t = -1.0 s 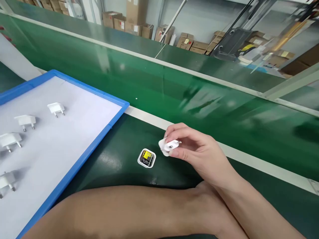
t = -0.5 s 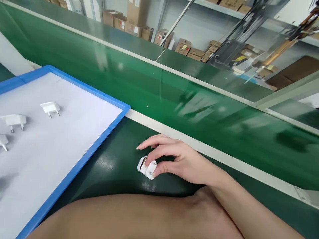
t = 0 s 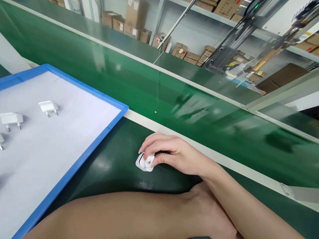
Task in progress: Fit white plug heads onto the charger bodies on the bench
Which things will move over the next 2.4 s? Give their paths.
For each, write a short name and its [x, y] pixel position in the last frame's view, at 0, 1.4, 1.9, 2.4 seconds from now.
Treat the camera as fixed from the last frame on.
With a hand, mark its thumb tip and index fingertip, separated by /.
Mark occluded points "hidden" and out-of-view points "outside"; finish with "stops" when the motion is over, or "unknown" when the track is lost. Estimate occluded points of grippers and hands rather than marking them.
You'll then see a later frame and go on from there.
white two-pin plug head: [149, 160] [153, 183] [236, 211] outside
white charger body: [142, 163] [148, 184] [213, 204] [307, 233]
right hand: [148, 161]/[145, 165] [162, 178]/[155, 193] unknown

